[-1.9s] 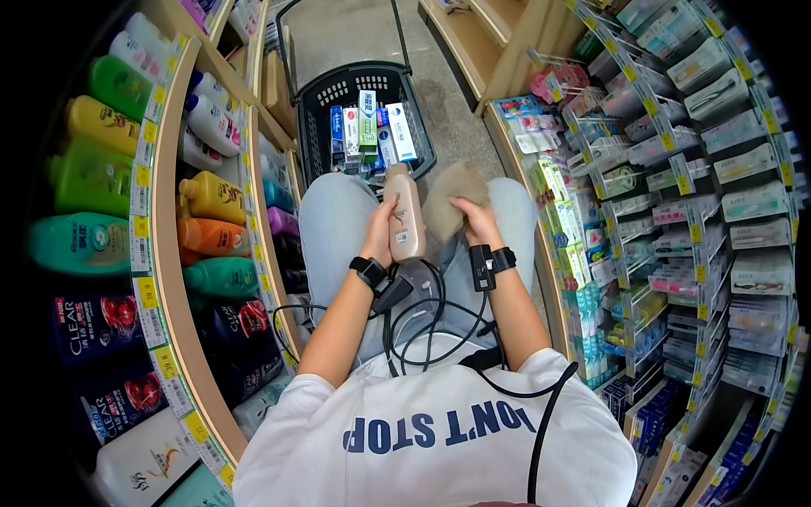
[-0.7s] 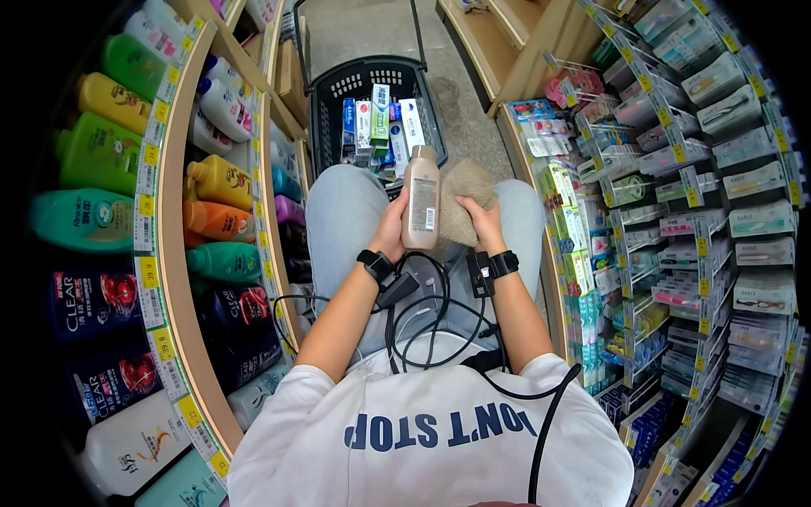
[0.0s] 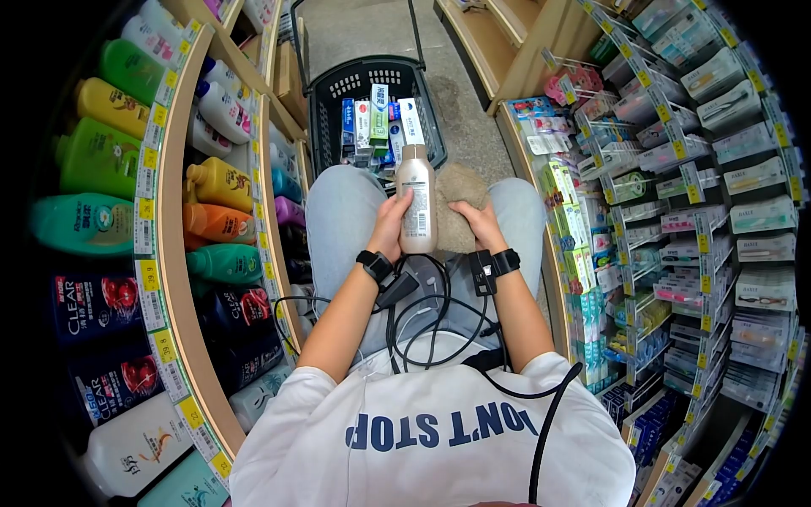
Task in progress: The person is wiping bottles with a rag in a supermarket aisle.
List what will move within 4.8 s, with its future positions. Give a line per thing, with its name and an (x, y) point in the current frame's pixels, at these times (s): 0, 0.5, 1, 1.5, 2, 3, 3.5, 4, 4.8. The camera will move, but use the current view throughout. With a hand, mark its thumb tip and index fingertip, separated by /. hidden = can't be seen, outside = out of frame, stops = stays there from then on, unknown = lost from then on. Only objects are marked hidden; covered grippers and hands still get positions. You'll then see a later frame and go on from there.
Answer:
beige shampoo bottle: (417, 202) (420, 202) (419, 203) (419, 204) (416, 206) (416, 211) (411, 203) (403, 191) (409, 191)
folded tan rag: (459, 205) (460, 207) (456, 207) (455, 208) (518, 181) (468, 212) (451, 227) (448, 233) (458, 222)
left hand: (411, 191)/(423, 192) (405, 187)/(422, 185) (411, 191)/(423, 189) (410, 189)/(423, 190) (409, 191)/(423, 192) (408, 193)/(420, 199) (420, 198)/(416, 193) (415, 196)/(403, 172) (425, 213)/(407, 176)
right hand: (453, 204)/(453, 186) (455, 202)/(455, 189) (450, 205)/(450, 193) (466, 217)/(468, 203) (530, 190)/(520, 168) (469, 211)/(467, 199) (449, 222)/(448, 210) (449, 222)/(441, 215) (462, 214)/(454, 208)

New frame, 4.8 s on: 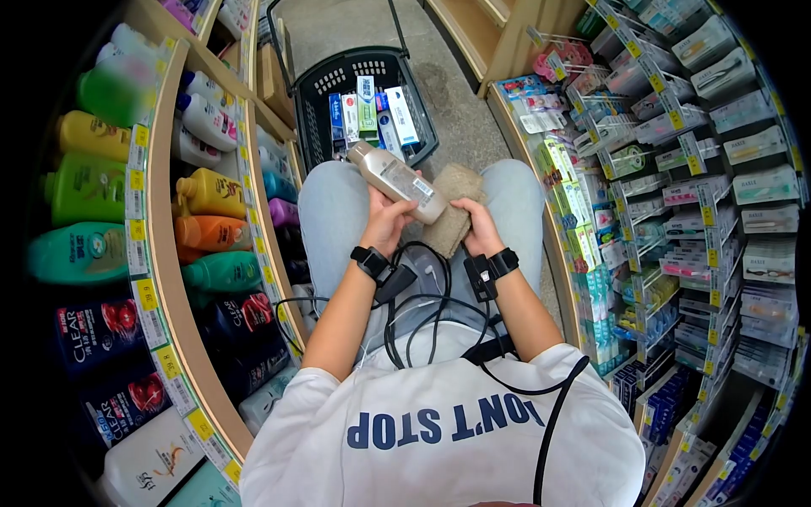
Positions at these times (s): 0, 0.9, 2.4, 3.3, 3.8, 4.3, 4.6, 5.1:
beige shampoo bottle: (398, 183) (398, 191) (394, 189) (394, 194) (391, 188) (406, 197) (419, 206) (419, 209)
left hand: (416, 203)/(395, 167) (404, 185)/(392, 168) (403, 192)/(391, 174) (400, 190)/(379, 173) (391, 182)/(379, 162) (398, 178)/(397, 162) (435, 211)/(419, 168) (432, 232)/(419, 170)
right hand: (456, 201)/(448, 195) (449, 206)/(443, 197) (450, 205)/(443, 198) (446, 211)/(442, 201) (444, 214)/(437, 200) (447, 209)/(441, 196) (454, 201)/(452, 191) (444, 206)/(443, 191)

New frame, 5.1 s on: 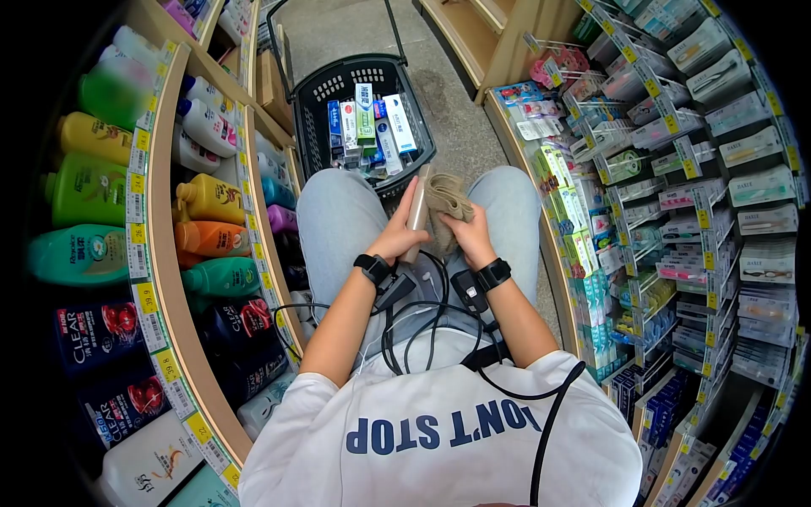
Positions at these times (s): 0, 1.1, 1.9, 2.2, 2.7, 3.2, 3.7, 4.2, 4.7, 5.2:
beige shampoo bottle: (417, 215) (408, 220) (395, 215) (386, 216) (390, 215) (394, 203) (403, 198) (410, 189) (408, 191) (400, 200)
folded tan rag: (447, 208) (447, 212) (438, 227) (426, 243) (426, 241) (433, 235) stops
left hand: (429, 239)/(417, 177) (406, 191)/(415, 193) (388, 186)/(396, 187) (366, 185)/(380, 191) (364, 185)/(380, 190) (405, 197)/(389, 179) (416, 203)/(387, 177) (412, 201)/(393, 174) (409, 200)/(396, 177) (404, 198)/(392, 186)
right hand: (441, 213)/(441, 198) (441, 214)/(438, 200) (431, 222)/(428, 211) (415, 245)/(409, 219) (411, 256)/(407, 220) (419, 239)/(419, 209) (424, 230)/(425, 205) (438, 215)/(434, 197) (435, 219)/(432, 199) (424, 230)/(424, 205)

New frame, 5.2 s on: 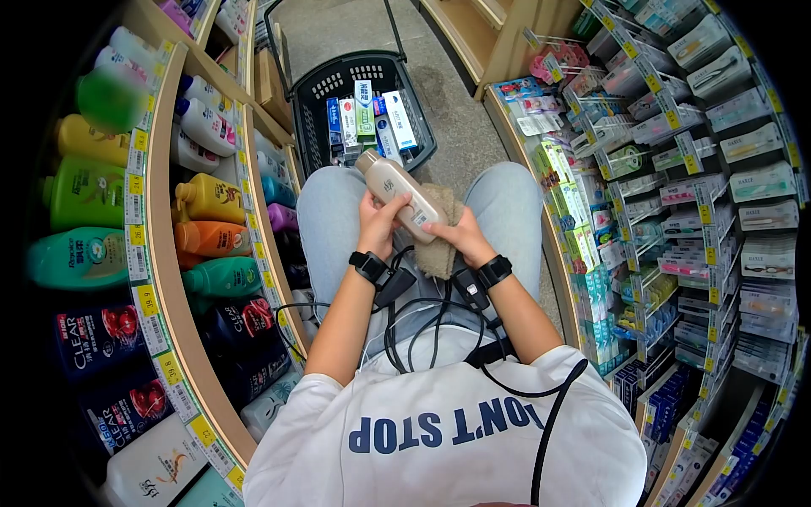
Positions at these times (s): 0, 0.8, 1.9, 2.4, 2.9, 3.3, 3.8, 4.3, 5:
beige shampoo bottle: (402, 196) (409, 188) (403, 193) (404, 197) (403, 197) (402, 197) (405, 194) (399, 198) (430, 214)
folded tan rag: (438, 232) (443, 233) (440, 233) (441, 229) (440, 230) (439, 230) (441, 237) (451, 217) (474, 203)
left hand: (406, 195)/(394, 183) (403, 196)/(397, 177) (402, 194)/(396, 180) (404, 194)/(396, 184) (404, 194)/(394, 184) (404, 194)/(393, 183) (372, 178)/(409, 168) (364, 182)/(395, 169) (424, 196)/(432, 179)
right hand: (427, 227)/(426, 201) (442, 211)/(434, 196) (432, 221)/(431, 197) (426, 227)/(427, 206) (424, 230)/(425, 206) (423, 230)/(424, 205) (435, 217)/(428, 199) (447, 205)/(441, 189) (465, 192)/(469, 183)

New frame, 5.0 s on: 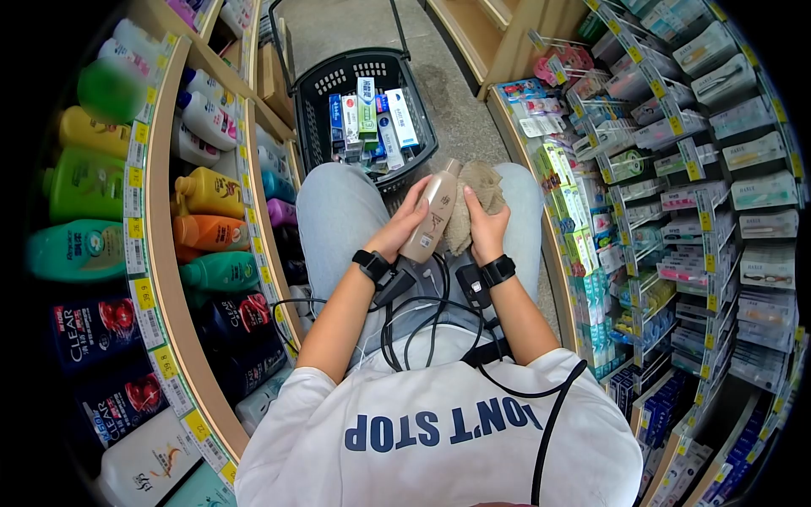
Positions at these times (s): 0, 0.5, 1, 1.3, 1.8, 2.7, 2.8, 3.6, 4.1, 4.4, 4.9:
beige shampoo bottle: (430, 213) (401, 197) (397, 193) (402, 197) (413, 206) (403, 204) (399, 202) (395, 189) (388, 184) (387, 190) (381, 196)
folded tan rag: (474, 203) (423, 243) (424, 240) (426, 237) (452, 216) (431, 221) (431, 226) (439, 223) (428, 228) (425, 234) (427, 235)
left hand: (424, 195)/(432, 178) (378, 177)/(412, 184) (407, 186)/(411, 196) (407, 184)/(415, 197) (416, 189)/(425, 201) (397, 184)/(411, 192) (391, 183)/(408, 191) (406, 190)/(415, 183) (359, 177)/(402, 172) (361, 178)/(402, 178) (360, 177)/(397, 189)
right hand: (465, 192)/(470, 183) (417, 260)/(408, 241) (422, 252)/(412, 232) (423, 247)/(414, 225) (444, 205)/(442, 191) (425, 236)/(419, 215) (425, 243)/(418, 219) (434, 238)/(427, 217) (423, 244)/(417, 224) (421, 253)/(413, 232) (423, 256)/(414, 237)

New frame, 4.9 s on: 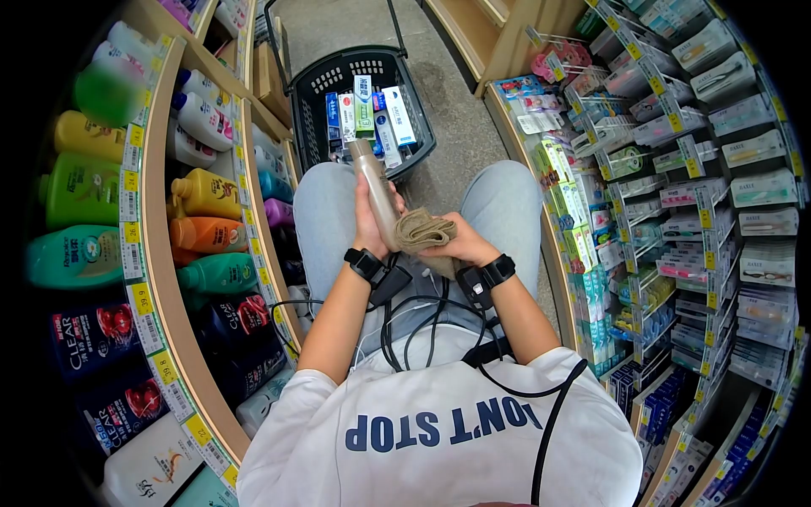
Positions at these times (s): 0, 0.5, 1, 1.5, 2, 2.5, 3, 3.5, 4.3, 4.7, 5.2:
beige shampoo bottle: (379, 195) (409, 205) (403, 203) (389, 190) (417, 203) (414, 201) (426, 214) (425, 228) (427, 235) (428, 233) (389, 188)
folded tan rag: (426, 234) (441, 217) (428, 218) (441, 220) (444, 221) (432, 218) (470, 203) (468, 203) (470, 198) (468, 197) (446, 207)
left hand: (357, 177)/(395, 188) (406, 182)/(419, 194) (397, 186)/(406, 189) (365, 176)/(402, 173) (404, 183)/(433, 191) (402, 183)/(425, 186) (426, 198)/(434, 197) (422, 198)/(440, 212) (448, 245)/(444, 215) (447, 242)/(440, 211) (376, 180)/(389, 174)
right hand: (422, 256)/(413, 236) (431, 225)/(429, 206) (424, 233)/(418, 212) (433, 231)/(427, 210) (432, 220)/(432, 202) (425, 228)/(421, 215) (463, 194)/(463, 184) (462, 194)/(459, 181) (468, 193)/(466, 180) (467, 193)/(462, 179) (443, 203)/(435, 187)

